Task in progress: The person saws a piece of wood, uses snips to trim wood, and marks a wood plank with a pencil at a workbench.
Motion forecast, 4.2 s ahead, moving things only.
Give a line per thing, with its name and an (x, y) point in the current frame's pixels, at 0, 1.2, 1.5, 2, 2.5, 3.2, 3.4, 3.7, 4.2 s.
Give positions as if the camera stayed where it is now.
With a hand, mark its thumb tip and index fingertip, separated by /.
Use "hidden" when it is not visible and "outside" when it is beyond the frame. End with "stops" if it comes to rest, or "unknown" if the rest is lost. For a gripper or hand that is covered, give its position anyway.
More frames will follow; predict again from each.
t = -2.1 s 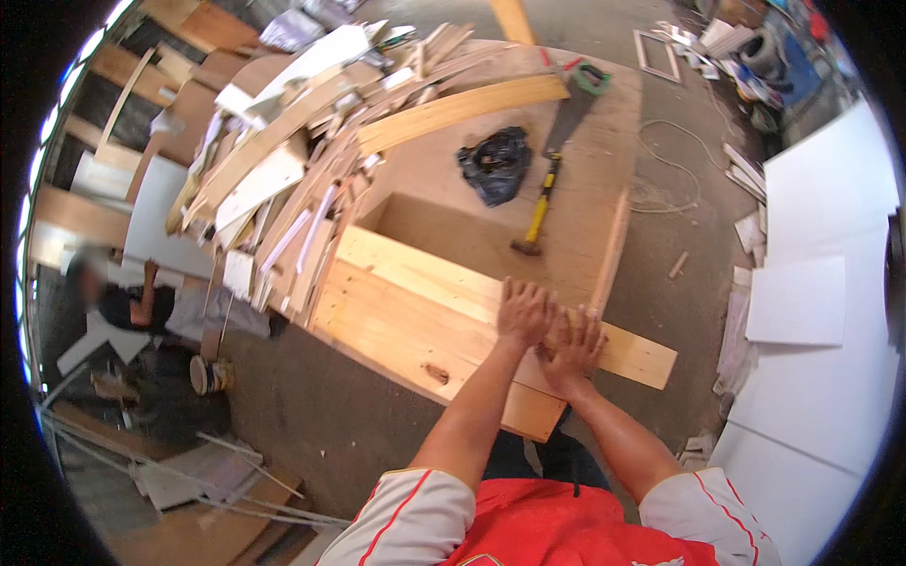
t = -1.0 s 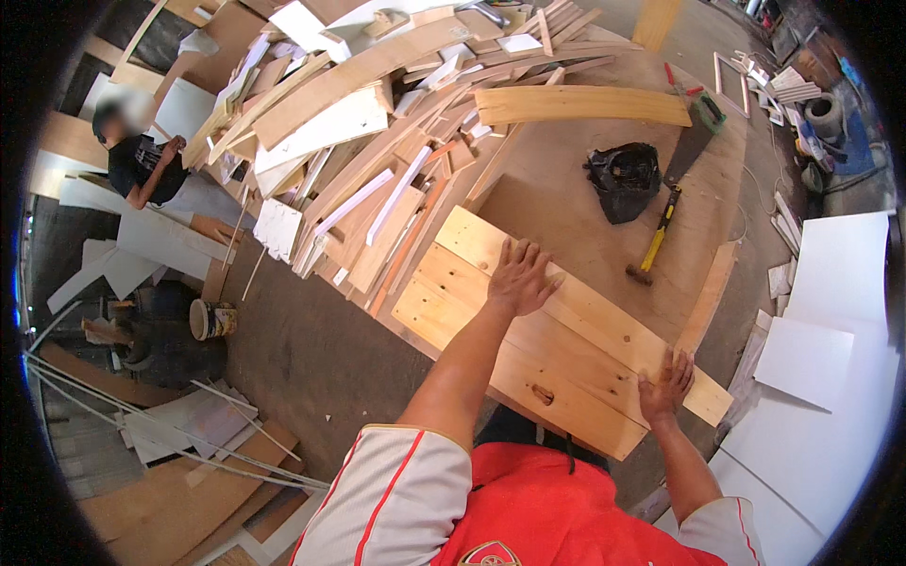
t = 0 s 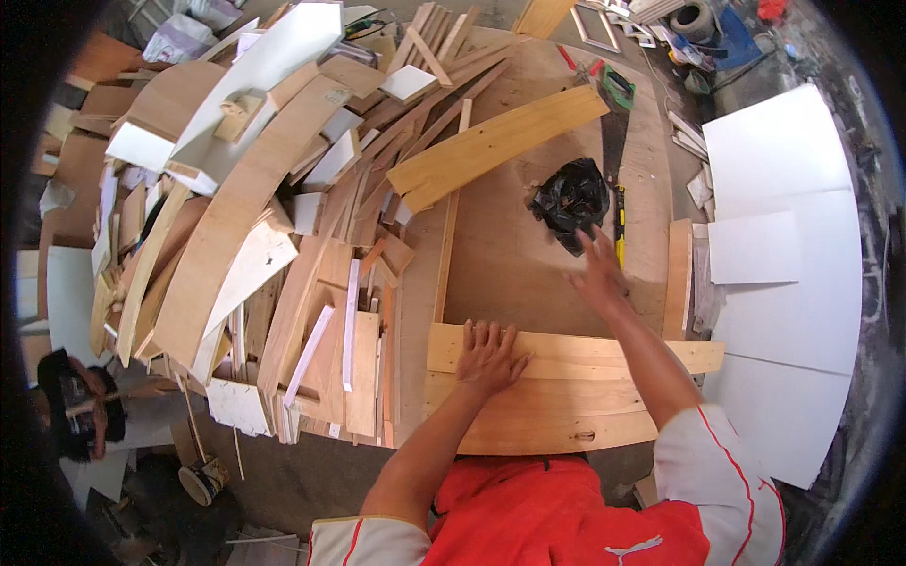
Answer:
right hand: (572, 273)/(583, 230) (571, 205)/(574, 202) (584, 195)/(582, 198) (597, 220)/(600, 206) (574, 213)/(576, 209) (574, 208)/(580, 206) (582, 192)/(579, 195) (612, 202)/(606, 204) (582, 206)/(581, 201)

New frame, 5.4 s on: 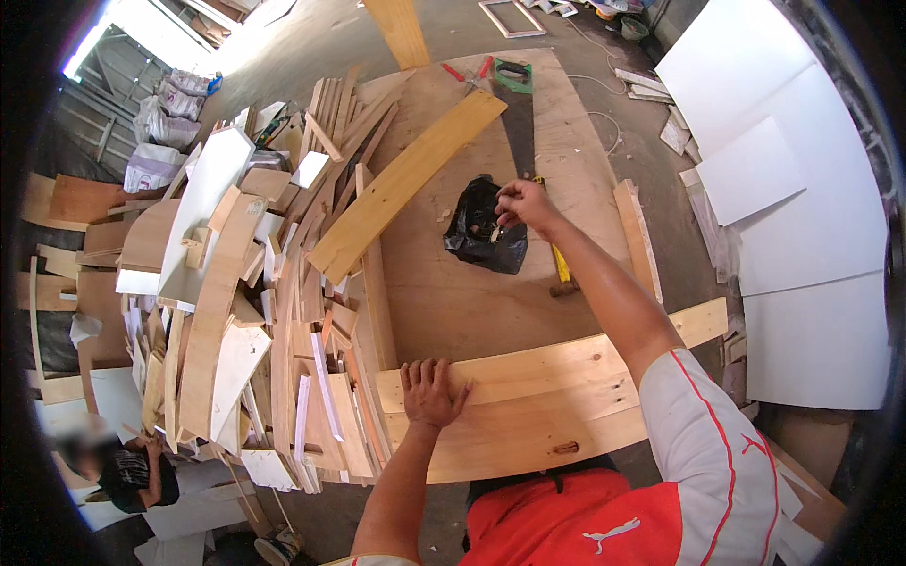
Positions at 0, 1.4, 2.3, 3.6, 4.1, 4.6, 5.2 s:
long pale wood plank: (548, 368) (561, 354) (577, 347) (631, 337) stops
dark pencil: (500, 226) (622, 279) (650, 302) hidden hidden hidden hidden
left hand: (470, 383)/(445, 362) (451, 384)/(427, 362) (430, 364)/(413, 351) (639, 325)/(621, 322) stops
right hand: (500, 197)/(496, 198) (619, 284)/(618, 275) (652, 314)/(650, 302) (646, 328)/(643, 319) (624, 332)/(623, 318) (638, 324)/(636, 311) (644, 330)/(642, 314)

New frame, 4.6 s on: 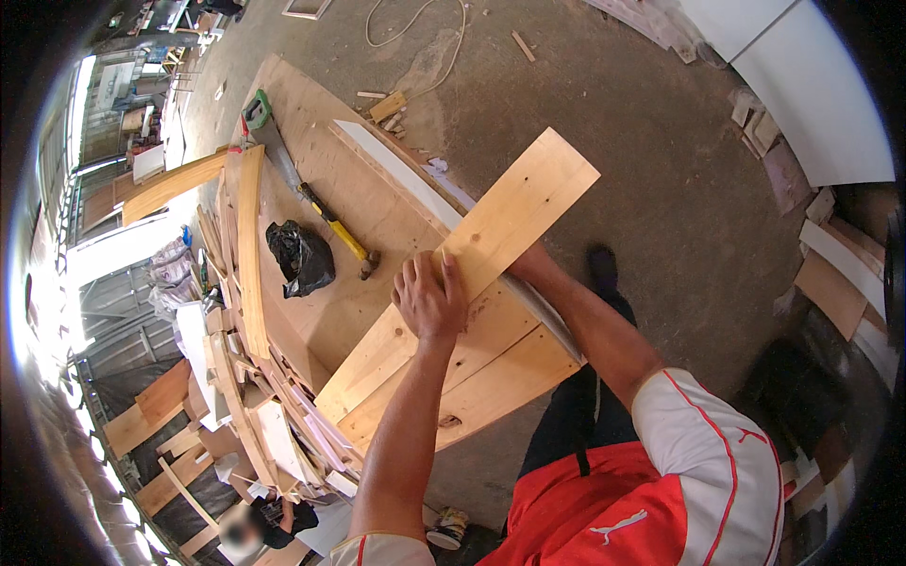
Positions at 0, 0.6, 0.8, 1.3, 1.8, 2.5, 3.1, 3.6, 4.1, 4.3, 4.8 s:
long pale wood plank: (462, 269) (460, 264) (462, 263) (457, 263) (444, 272) (422, 306) (416, 295) (344, 201) (320, 122) (317, 121) (308, 105)
dark pencil: hidden hidden hidden (508, 262) (637, 300) (680, 199) (707, 84) hidden hidden hidden (286, 16)
left hand: (448, 258)/(433, 260) (445, 257)/(432, 263) (447, 255)/(432, 258) (445, 254)/(430, 256) (445, 250)/(429, 255) (450, 248)/(434, 256) (429, 232)/(428, 257) (415, 189)/(410, 207) (300, 73)/(348, 102) (305, 63)/(331, 102) (277, 66)/(303, 99)
right hand: (473, 241)/(476, 221) (481, 246)/(479, 223) (486, 250)/(481, 230) (500, 269)/(489, 258) (634, 305)/(630, 293) (774, 300)/(777, 300) (714, 88)/(708, 82) outside outside outside (274, 16)/(281, 16)

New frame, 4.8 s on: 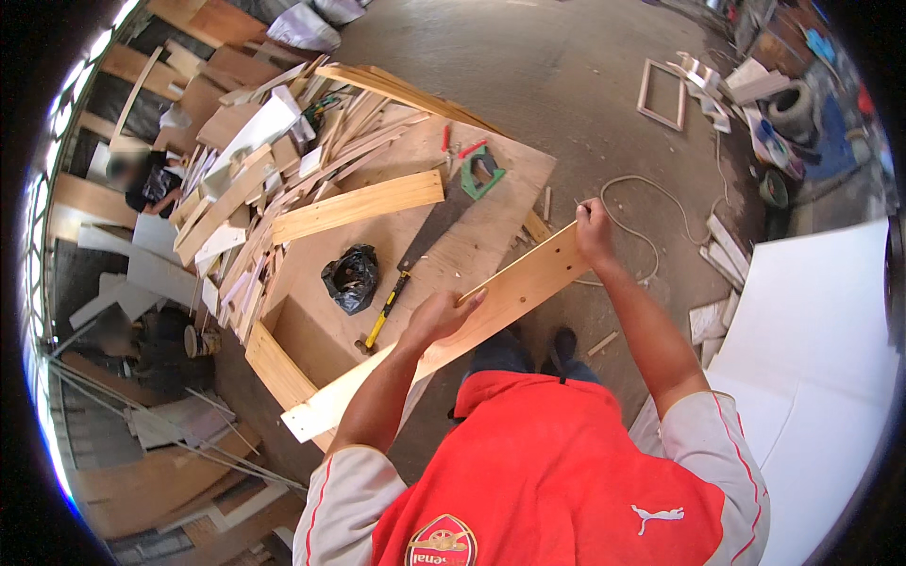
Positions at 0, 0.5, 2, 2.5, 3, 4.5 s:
long pale wood plank: (446, 340) (410, 333) (421, 363) (427, 354) (440, 352) (461, 378)
shorter golden wood plank: (358, 202) (358, 202) (338, 259) stops
red-handled snips: (456, 150) (456, 150) (456, 150) (448, 151) (424, 153) (376, 175)
yellow-handled hammer: (384, 314) (384, 314) (384, 314) (384, 314) (384, 314) (362, 312)
dark pencil: (583, 208) (454, 203) (401, 181) stops
left hand: (484, 296)/(459, 315) (411, 305)/(407, 330) (403, 351)/(417, 378) (406, 341)/(422, 364) (421, 335)/(434, 361) (443, 361)/(460, 388)
right hand: (579, 207)/(582, 208) (453, 204)/(457, 203) (410, 234)/(382, 229) (457, 170)/(448, 161) (437, 162)/(438, 157) (384, 270)/(380, 269)

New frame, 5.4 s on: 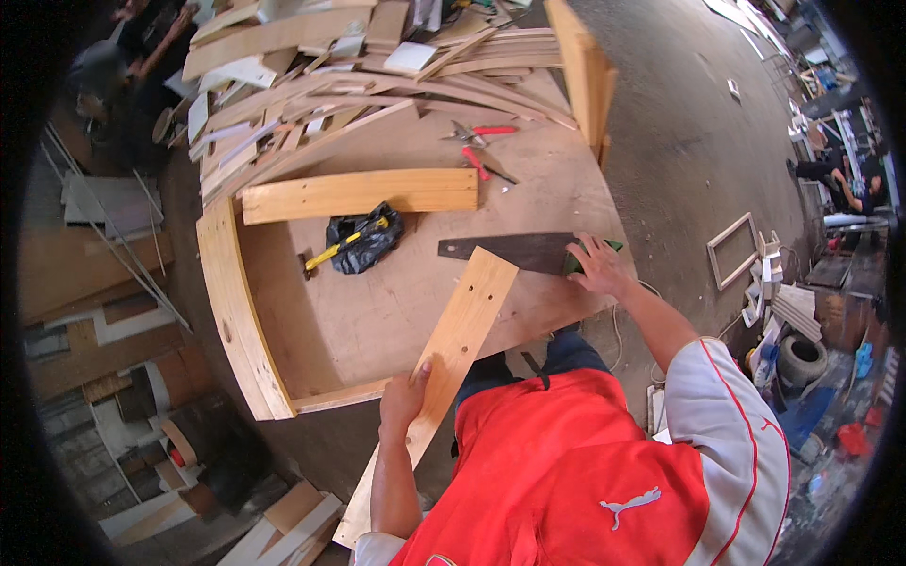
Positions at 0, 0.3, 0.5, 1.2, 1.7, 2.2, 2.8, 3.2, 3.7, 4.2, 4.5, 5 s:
long pale wood plank: (432, 389) (468, 368) (489, 364) (610, 306) (633, 279) (591, 270) (586, 272) (577, 272) (573, 277) (569, 281) (571, 280) (574, 276)
green-handled hand saw: (538, 253) (564, 256) (573, 263) (715, 298) (723, 303) (725, 291) (724, 285) (702, 280) (692, 278) (684, 276) (684, 275) (688, 282)
left hand: (428, 365)/(416, 382) (465, 343)/(444, 368) (493, 341)/(464, 358) (643, 268)/(605, 283) (685, 265)/(649, 269) (626, 250)/(598, 249) (618, 255)/(608, 231) (615, 262)/(600, 234) (612, 236)/(594, 216) (604, 227)/(582, 210) stops
right hand: (572, 274)/(574, 250) (599, 295)/(594, 274) (598, 305)/(597, 288) (716, 329)/(709, 332) (726, 335)/(719, 336) (721, 327)/(720, 333) (719, 329)/(721, 331) (704, 326)/(707, 322) (697, 323)/(700, 320) stops

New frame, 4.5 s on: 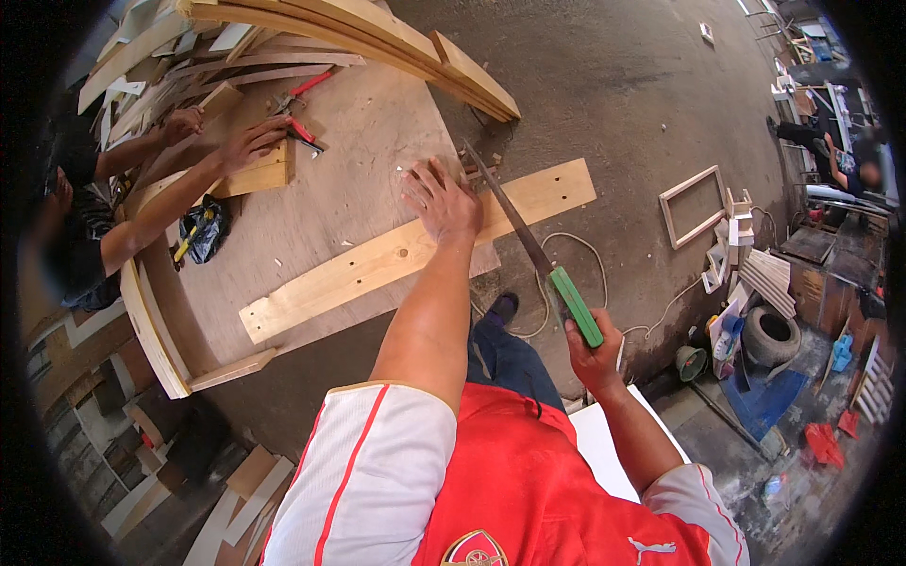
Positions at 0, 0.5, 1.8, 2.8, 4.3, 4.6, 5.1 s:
long pale wood plank: (413, 249) (418, 245) (418, 245) (421, 243) (427, 245) stops
green-handled hand saw: (538, 255) (543, 263) (544, 268) (544, 275) (519, 223) (518, 230) (504, 210)
right hand: (569, 322)/(577, 320) (569, 324)/(578, 322) (568, 329)/(578, 326) (560, 336)/(570, 338) (532, 274)/(543, 277) (528, 286)/(540, 286) (517, 263)/(529, 265)

